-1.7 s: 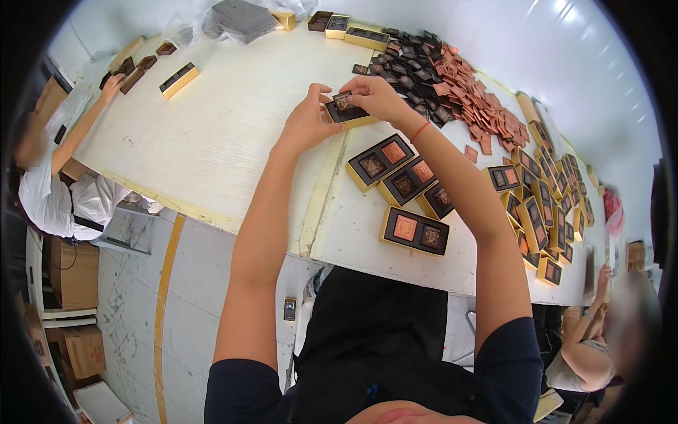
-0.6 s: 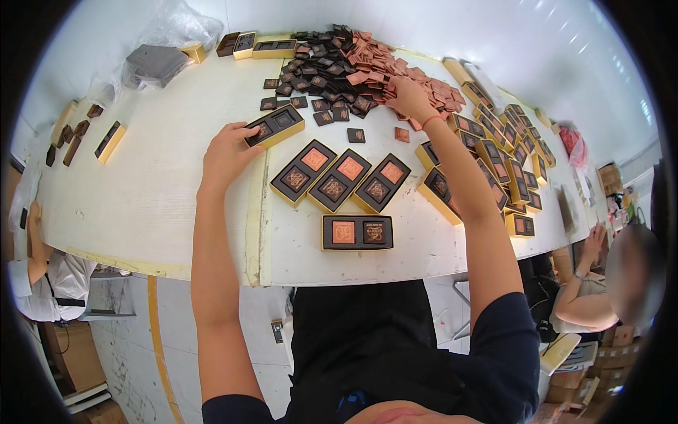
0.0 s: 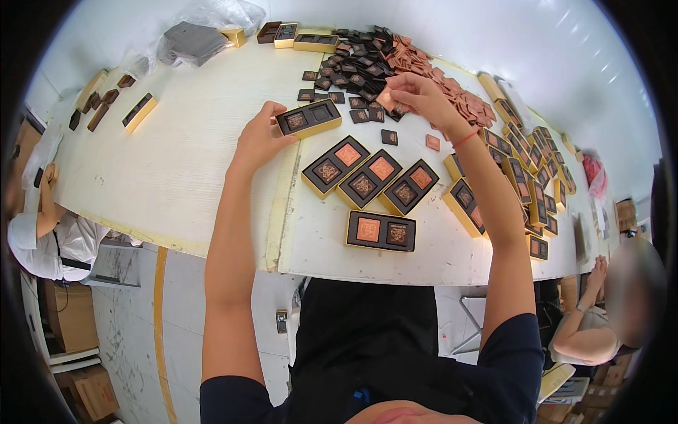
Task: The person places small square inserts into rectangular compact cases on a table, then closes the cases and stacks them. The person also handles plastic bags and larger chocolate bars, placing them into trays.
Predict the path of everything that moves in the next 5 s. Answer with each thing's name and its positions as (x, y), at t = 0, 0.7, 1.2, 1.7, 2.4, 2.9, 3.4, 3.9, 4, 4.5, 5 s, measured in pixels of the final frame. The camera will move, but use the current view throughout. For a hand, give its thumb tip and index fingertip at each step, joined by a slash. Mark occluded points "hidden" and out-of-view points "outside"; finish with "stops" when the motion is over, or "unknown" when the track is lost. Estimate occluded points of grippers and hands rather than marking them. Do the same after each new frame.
gold box with black tray: (308, 119) (308, 119) (311, 119) (310, 120) (309, 120) (311, 123) (270, 120) (266, 127) stops
gold box with black tray: (316, 42) (316, 42) (316, 42) (316, 42) (316, 42) (316, 42) (316, 42) (316, 42) (315, 45) (322, 54) (290, 214)
dark square insert: (296, 121) (298, 120) (298, 121) (299, 120) (300, 121) (302, 124) (257, 127) stops
copper square insert: (387, 99) (334, 116) (336, 101) (332, 110) (319, 115) (298, 114) (276, 115) stops
dark square insert: (389, 137) (389, 137) (389, 137) (389, 137) (389, 137) (389, 137) (389, 137) (386, 132) (403, 118) (413, 124) (293, 210)
left hand: (294, 141)/(285, 115) (297, 140)/(286, 110) (297, 141)/(287, 109) (298, 140)/(287, 110) (299, 140)/(289, 109) (300, 144)/(290, 114) (280, 128)/(272, 99) (309, 64)/(303, 44) (309, 69)/(305, 45) (298, 90)/(285, 54) (290, 246)/(261, 193)
right hand: (393, 94)/(389, 90) (345, 115)/(330, 113) (336, 100)/(329, 92) (328, 104)/(325, 102) (321, 112)/(317, 107) (303, 142)/(325, 125) (398, 143)/(398, 132) (393, 132)/(386, 130) (411, 116)/(395, 113) (421, 122)/(407, 121) (305, 201)/(297, 197)

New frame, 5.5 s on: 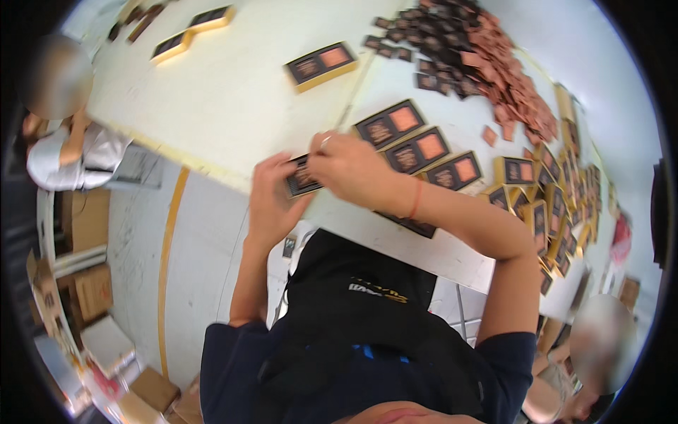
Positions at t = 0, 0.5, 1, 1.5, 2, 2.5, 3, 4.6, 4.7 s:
gold box with black tray: (306, 175) (321, 168) (322, 167) (321, 167) (322, 167) (320, 168) (323, 168) (432, 165) (432, 165)
gold box with black tray: (389, 125) (389, 125) (389, 125) (389, 125) (389, 125) (389, 125) (389, 125) (571, 139) (576, 149)
gold box with black tray: (415, 152) (415, 152) (415, 152) (415, 152) (415, 152) (415, 152) (415, 152) (567, 151) (572, 160)
gold box with black tray: (452, 174) (452, 174) (452, 174) (452, 174) (452, 174) (452, 174) (452, 174) (591, 194) (590, 203)
gold box with black tray: (411, 223) (411, 223) (411, 223) (411, 223) (411, 223) (411, 223) (401, 211) (600, 191) (599, 200)
dark square insert: (303, 176) (300, 175) (301, 172) (305, 173) (308, 172) (307, 174) (306, 174) (412, 159) (413, 160)
copper square insert: (488, 136) (487, 132) (429, 148) (421, 141) (355, 147) (338, 163) (336, 163) (463, 165) (463, 165)
left hand: (307, 192)/(294, 159) (303, 191)/(301, 181) (306, 189)/(303, 179) (312, 189)/(304, 184) (315, 189)/(307, 184) (314, 190)/(307, 185) (313, 195)/(303, 184) (543, 146)/(565, 115) (552, 154)/(572, 125)
right hand: (315, 171)/(319, 170) (487, 137)/(488, 129) (446, 137)/(440, 129) (427, 143)/(415, 135) (369, 150)/(351, 129) (348, 156)/(335, 153) (372, 199)/(362, 166) (583, 203)/(599, 199) (586, 210)/(601, 209)

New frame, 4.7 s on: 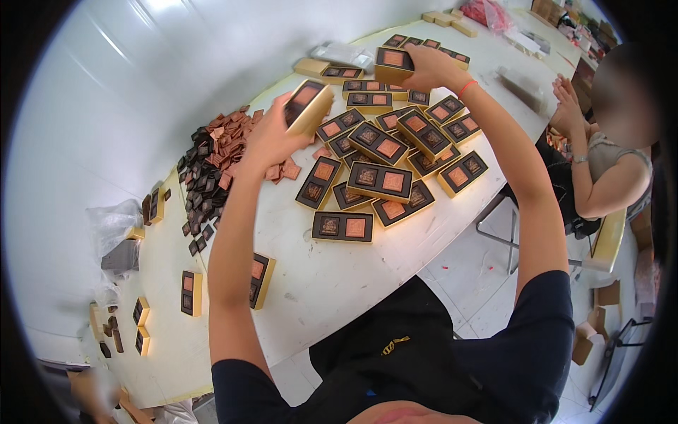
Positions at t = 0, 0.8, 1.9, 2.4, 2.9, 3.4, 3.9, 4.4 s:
gold box with black tray: (191, 293) (191, 293) (191, 293) (191, 293) (191, 293) (191, 293) (227, 278) (335, 210)
gold box with black tray: (262, 281) (262, 281) (300, 305) (299, 310) (307, 312) (303, 314) (322, 273) (378, 189)
gold box with black tray: (306, 105) (345, 103) hidden hidden hidden hidden hidden hidden
gold box with black tray: (318, 112) (351, 116) hidden hidden hidden hidden hidden hidden
gold box with black tray: (394, 76) (396, 94) hidden hidden hidden hidden hidden hidden
gold box with black tray: (395, 60) (397, 80) hidden hidden hidden hidden hidden hidden
dark square insert: (186, 302) (186, 302) (186, 302) (186, 302) (186, 302) (186, 302) (220, 291) (318, 211)
copper square insert: (188, 283) (188, 283) (188, 283) (188, 283) (188, 283) (188, 283) (227, 269) (346, 207)
dark square insert: (246, 297) hidden (282, 312) (284, 316) (292, 321) (287, 320) (306, 273) (363, 184)
copper square insert: (257, 269) hidden (311, 298) (312, 299) (307, 301) (309, 308) (337, 274) (390, 190)
left hand: (308, 138)/(290, 97) (317, 126)/(307, 92) (294, 332)/(269, 299) (262, 333)/(244, 314) (308, 336)/(305, 324) (240, 323)/(211, 306) (233, 303)/(210, 283) (321, 229)/(323, 192)
right hand: (402, 83)/(408, 57) (414, 69)/(414, 70) (338, 318)/(308, 292) (331, 316)/(309, 297) (340, 315)/(310, 313) (329, 317)/(300, 296) (347, 288)/(333, 260) (393, 209)/(390, 183)

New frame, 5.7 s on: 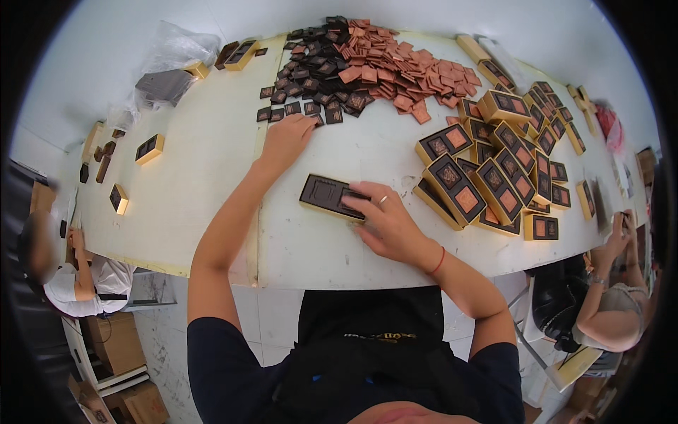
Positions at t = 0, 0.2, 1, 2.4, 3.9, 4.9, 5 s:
gold box with black tray: (335, 198) (340, 195) (334, 209) (333, 213) (340, 234) stops
gold box with black tray: (149, 148) (149, 148) (149, 148) (149, 148) (148, 148) (329, 183) (330, 180)
dark square insert: (316, 121) (313, 127) (316, 208) (329, 217) (331, 238) stops
copper square insert: hidden hidden hidden (362, 206) (360, 229) stops
left hand: (310, 131)/(314, 120) (316, 133)/(314, 120) (320, 200)/(323, 193) (323, 236)/(326, 229) (162, 154)/(146, 146) (326, 202)/(318, 163) (330, 200)/(318, 163)
right hand: (364, 227)/(349, 202) (361, 227)/(354, 191) (370, 228)/(348, 200) (371, 207)/(367, 198) (371, 249)/(356, 227) (327, 156)/(325, 151) (327, 170)/(326, 163)

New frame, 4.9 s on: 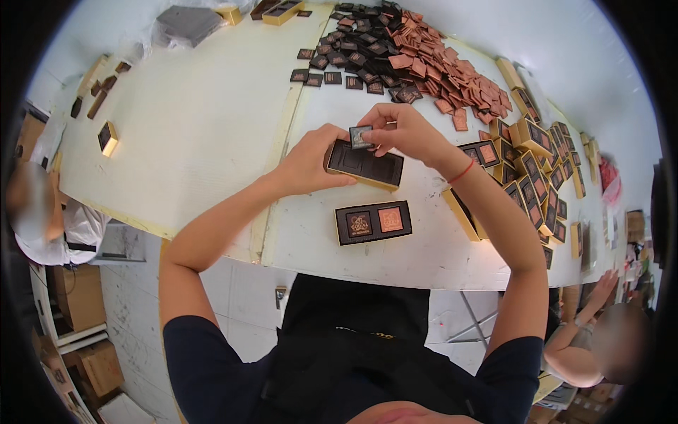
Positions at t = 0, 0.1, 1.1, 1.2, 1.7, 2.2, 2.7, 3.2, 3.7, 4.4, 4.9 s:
gold box with black tray: (364, 164) (365, 162) (370, 161) (366, 161) (365, 160) (363, 162) (360, 183) stops
gold box with black tray: (107, 138) (107, 138) (107, 138) (107, 138) (107, 138) (107, 138) (270, 124) (348, 142) (338, 133) (350, 132) (351, 132)
dark square insert: (361, 137) (356, 150) (354, 159) (351, 160) (354, 159) (351, 160) (346, 186) stops
copper square insert: hidden hidden (456, 120) (416, 124) (383, 163) (382, 164) (376, 177) stops
dark square insert: hidden hidden hidden hidden hidden hidden (351, 81) (357, 80) (339, 132) stops
copper square insert: hidden hidden hidden hidden hidden hidden hidden hidden hidden (451, 98) (427, 94)
left hand: (350, 183)/(350, 140) (354, 182)/(349, 141) (339, 177)/(352, 164) (337, 177)/(350, 164) (340, 178)/(352, 160) (123, 136)/(103, 139) (258, 150)/(250, 134) (330, 165)/(334, 120) (332, 159)/(325, 106) (326, 157)/(327, 137) (328, 156)/(326, 136)
right hand: (364, 136)/(362, 130) (360, 151)/(359, 143) (450, 121)/(452, 116) (410, 121)/(410, 120) (387, 165)/(392, 163) (387, 200)/(381, 168) (361, 127)/(351, 113) (363, 82)/(362, 78) (340, 129)/(343, 120) (446, 103)/(451, 99) (431, 106)/(435, 94)

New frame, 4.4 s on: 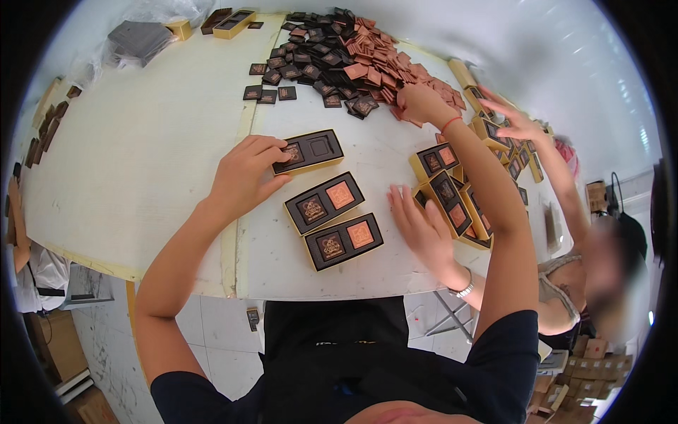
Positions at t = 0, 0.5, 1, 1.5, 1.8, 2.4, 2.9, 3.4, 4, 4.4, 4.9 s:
gold box with black tray: (234, 23) (234, 23) (234, 23) (234, 23) (234, 23) (234, 23) (234, 24) (223, 25) (417, 192) (423, 190) (416, 183)
copper square insert: (403, 103) (380, 103) (324, 146) (324, 148) (325, 149) (318, 148) (323, 149) (320, 150) (313, 149) (323, 146) (323, 146)
copper square insert: hidden hidden hidden (397, 116) (397, 116) (397, 116) (397, 116) (397, 116) (397, 116) (387, 116) (416, 177)
left hand: (284, 178)/(283, 158) (285, 177)/(282, 157) (283, 178)/(276, 160) (282, 179)/(276, 161) (282, 180)/(274, 162) (294, 184)/(282, 161) (325, 189)/(318, 149) (302, 176)/(297, 143) (293, 164)/(290, 136) (411, 211)/(391, 162) (378, 197)/(394, 165)
right hand: (398, 109)/(402, 104) (385, 114)/(389, 102) (328, 139)/(326, 128) (329, 156)/(322, 149) (323, 157)/(331, 149) (332, 178)/(323, 157) (245, 41)/(241, 29) (237, 44)/(232, 36) (437, 185)/(431, 180) (386, 116)/(391, 112) (418, 175)/(416, 174)

